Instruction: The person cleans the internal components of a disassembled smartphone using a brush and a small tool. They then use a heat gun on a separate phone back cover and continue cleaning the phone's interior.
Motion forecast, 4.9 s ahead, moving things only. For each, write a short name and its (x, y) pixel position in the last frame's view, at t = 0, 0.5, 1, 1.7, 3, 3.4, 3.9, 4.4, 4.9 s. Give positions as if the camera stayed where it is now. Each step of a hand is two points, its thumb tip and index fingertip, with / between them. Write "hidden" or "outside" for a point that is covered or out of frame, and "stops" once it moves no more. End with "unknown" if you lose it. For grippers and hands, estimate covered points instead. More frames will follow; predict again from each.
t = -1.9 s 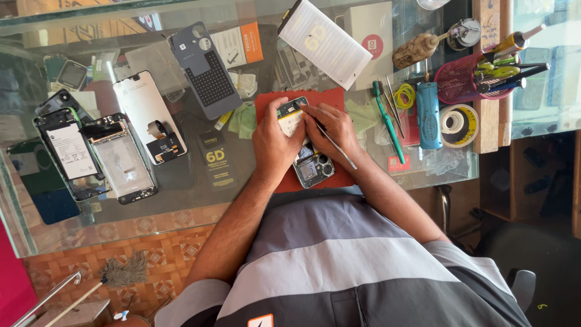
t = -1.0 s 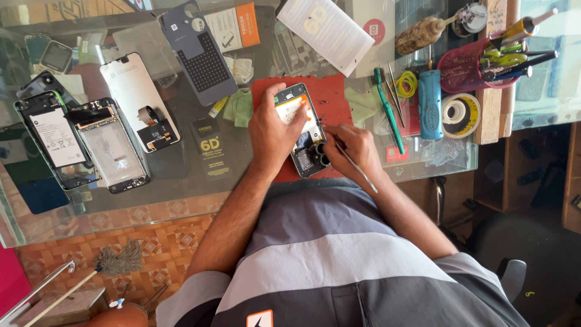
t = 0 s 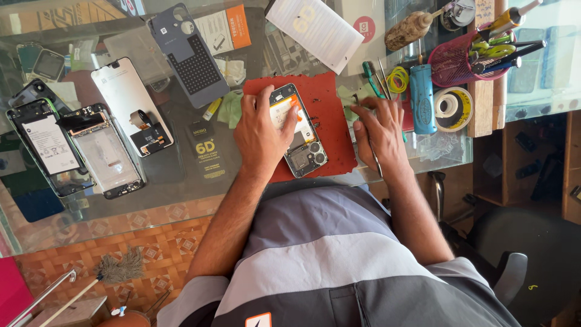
thin metal pry tool: (371, 145) (387, 165) (367, 145) (364, 127) (375, 144) (341, 108) stops
green toothbrush: (375, 85) (375, 85) (375, 85) (375, 85) (375, 85) (377, 94) (321, 96) (296, 135) (301, 133)
right hand: (356, 123)/(353, 107) (374, 134)/(360, 120) (379, 123)/(348, 109) (369, 108)/(344, 115) (367, 114)/(364, 106) (379, 102)/(381, 87) (334, 119)/(334, 81) (337, 162)/(322, 131) (343, 168)/(323, 135)

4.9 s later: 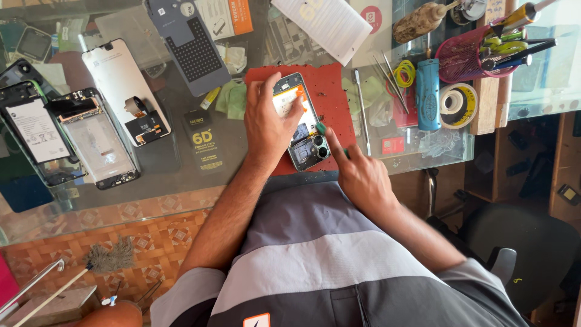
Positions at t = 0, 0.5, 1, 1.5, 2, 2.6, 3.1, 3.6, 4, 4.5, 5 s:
opened smartphone with white battery and orange tab: (300, 122) (299, 121) (300, 120) (299, 118) (295, 113) (295, 114) (286, 109) stops
thin metal pry tool: (362, 112) (362, 112) (362, 112) (362, 112) (362, 112) (362, 112) (362, 112) (362, 112) (362, 112) (352, 127) (343, 139)
green toothbrush: (325, 132) (338, 155) (331, 141) (340, 162) (330, 142) (325, 129) (327, 134) (331, 139) (388, 96) (384, 102) (384, 102)
left hand: (300, 99)/(279, 74) (299, 98)/(278, 72) (300, 97)/(279, 71) (299, 95)/(279, 68) (294, 90)/(271, 65) (294, 90)/(272, 66) (287, 83)/(266, 63) stops
right hand: (348, 164)/(330, 130) (360, 183)/(341, 151) (349, 171)/(332, 137) (363, 186)/(339, 158) (349, 169)/(331, 137) (348, 163)/(327, 129) (349, 164)/(332, 132) (349, 170)/(336, 139) (381, 126)/(388, 110) (358, 127)/(366, 121) (346, 169)/(337, 143)

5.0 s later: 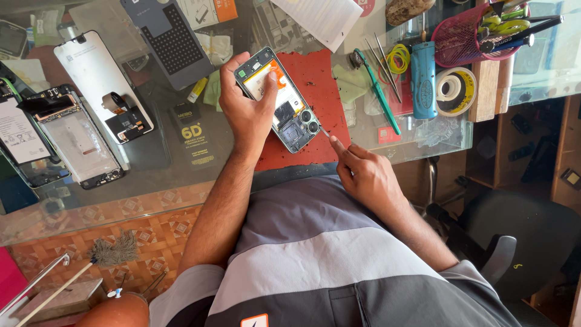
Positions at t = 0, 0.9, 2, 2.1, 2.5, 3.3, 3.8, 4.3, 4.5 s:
opened smartphone with white battery and orange tab: (277, 100) (276, 101) (276, 99) (276, 100) (278, 98) (279, 128) (283, 135) stops
thin metal pry tool: (329, 135) (323, 133) (323, 130) (323, 129) (325, 131) (328, 120) (331, 126) stops
left hand: (272, 74)/(249, 56) (271, 75)/(249, 57) (271, 73)/(248, 56) (271, 73)/(248, 56) (271, 73)/(249, 56) (265, 124)/(246, 102) (272, 135)/(252, 113) (269, 136)/(249, 117) (268, 136)/(248, 116)
right hand: (341, 163)/(331, 136) (337, 160)/(325, 132) (340, 155)/(325, 131) (339, 154)/(325, 130) (340, 156)/(326, 132) (338, 148)/(329, 122) (342, 148)/(333, 124) (340, 162)/(333, 135) (340, 161)/(333, 132)

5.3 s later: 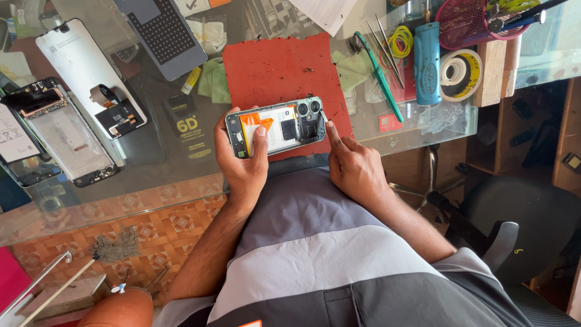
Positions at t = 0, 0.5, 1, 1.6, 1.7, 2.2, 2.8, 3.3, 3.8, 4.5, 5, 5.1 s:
opened smartphone with white battery and orange tab: (276, 127) (274, 127) (274, 128) (274, 129) (275, 128) (271, 125) (263, 115) stops
thin metal pry tool: (326, 119) (325, 118) (325, 120) (324, 118) (325, 122) (321, 111) (316, 111) (314, 109) (314, 110) (316, 115) stops
left hand: (260, 130)/(238, 111) (259, 130)/(238, 112) (259, 131)/(238, 112) (258, 131)/(237, 113) (259, 131)/(238, 113) (252, 129)/(233, 112) (250, 129)/(221, 112) stops
right hand: (335, 152)/(329, 122) (334, 153)/(329, 123) (334, 155)/(328, 124) (333, 152)/(329, 122) (332, 155)/(329, 124) (332, 143)/(322, 113) (327, 145)/(320, 114) (326, 144)/(319, 114) (326, 145)/(319, 114) (327, 149)/(322, 118) stops

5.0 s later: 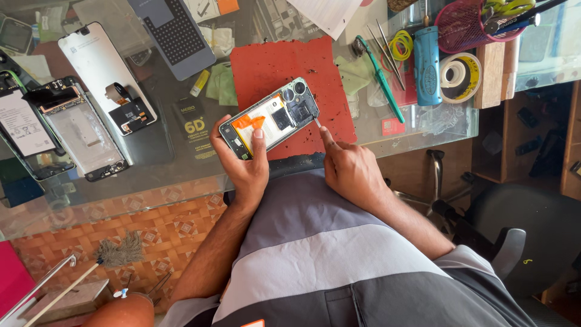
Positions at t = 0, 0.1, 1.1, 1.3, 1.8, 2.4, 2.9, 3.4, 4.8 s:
thin metal pry tool: (319, 124) (319, 122) (321, 118) (323, 116) (313, 99) (313, 97) (305, 86) (295, 93) (287, 108)
left hand: (257, 132)/(229, 117) (257, 133)/(228, 118) (260, 133)/(230, 116) (259, 132)/(230, 115) (255, 128)/(228, 113) (255, 128)/(229, 112) (254, 128)/(227, 113) (255, 129)/(229, 113) (273, 101)/(263, 88)
right hand: (329, 155)/(323, 126) (330, 153)/(325, 124) (331, 152)/(325, 123) (331, 150)/(327, 120) (325, 133)/(318, 103) (326, 130)/(315, 99) (324, 119)/(313, 90) (315, 122)/(301, 95) (311, 138)/(295, 110)

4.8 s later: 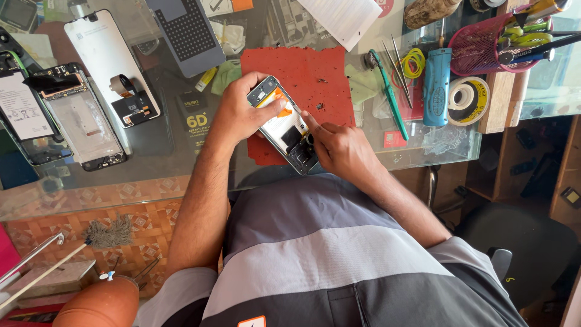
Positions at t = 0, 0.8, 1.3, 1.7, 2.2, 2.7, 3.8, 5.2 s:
thin metal pry tool: (298, 109) (298, 108) (302, 110) (301, 109) (285, 91) (290, 98) (313, 127) (301, 110)
right hand: (318, 141)/(306, 111) (317, 141)/(303, 109) (319, 139)/(303, 110) (323, 141)/(307, 110) (309, 125)/(290, 93) (312, 127)/(294, 97) (330, 156)/(316, 125) (314, 133)/(296, 102)

